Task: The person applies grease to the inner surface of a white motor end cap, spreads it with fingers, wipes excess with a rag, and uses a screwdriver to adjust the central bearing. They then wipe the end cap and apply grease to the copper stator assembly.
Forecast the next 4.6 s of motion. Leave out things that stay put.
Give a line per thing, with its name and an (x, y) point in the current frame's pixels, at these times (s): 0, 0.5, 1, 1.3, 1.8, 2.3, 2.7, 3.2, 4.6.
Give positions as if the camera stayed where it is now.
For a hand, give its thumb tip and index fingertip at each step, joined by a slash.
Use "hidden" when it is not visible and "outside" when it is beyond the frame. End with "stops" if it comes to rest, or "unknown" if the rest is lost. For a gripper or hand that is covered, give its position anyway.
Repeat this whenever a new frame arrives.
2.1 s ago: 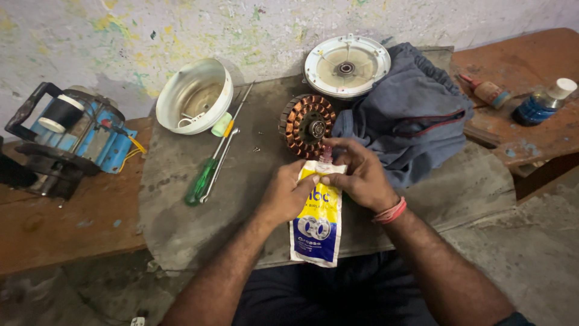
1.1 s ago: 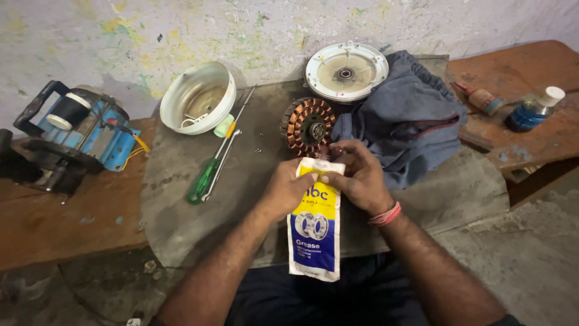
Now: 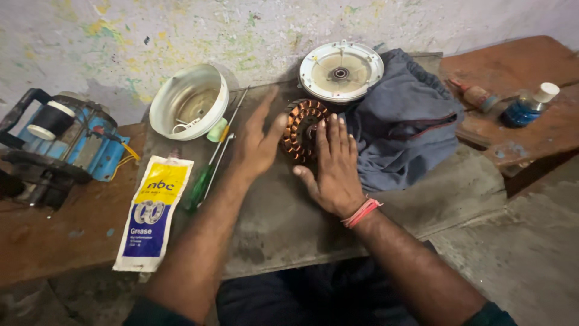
left hand: (282, 117)/(274, 89) (286, 96)/(297, 82) (286, 96)/(302, 90) (287, 95)/(303, 90) (290, 101)/(298, 86) (306, 124)/(308, 115) (306, 121)/(307, 115) (303, 121)/(307, 109) (303, 131)/(307, 117)
right hand: (296, 168)/(325, 123) (303, 159)/(327, 120) (306, 150)/(324, 113) (303, 153)/(316, 116) (325, 146)/(329, 117) (303, 158)/(321, 121) (314, 156)/(325, 117) (316, 168)/(315, 121) (320, 167)/(318, 116)

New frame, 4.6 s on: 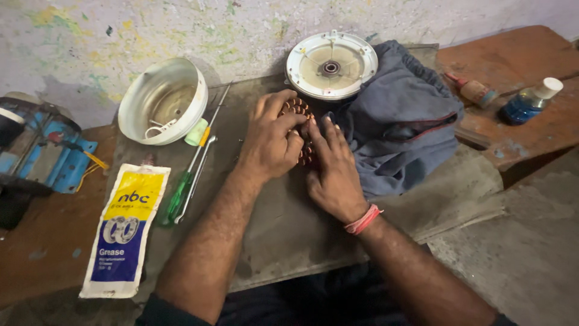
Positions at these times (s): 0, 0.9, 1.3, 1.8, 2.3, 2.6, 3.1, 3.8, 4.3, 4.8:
left hand: (296, 136)/(301, 120) (299, 134)/(305, 123) (296, 136)/(302, 120) (296, 135)/(302, 109) (296, 133)/(295, 84) (295, 131)/(291, 82) (289, 124)/(287, 94) stops
right hand: (316, 174)/(313, 120) (330, 169)/(334, 124) (330, 167)/(336, 124) (320, 173)/(320, 124) (321, 177)/(310, 124) (323, 178)/(308, 132) (322, 171)/(317, 126) (325, 169)/(316, 123) (325, 176)/(309, 133) (324, 169)/(317, 123)

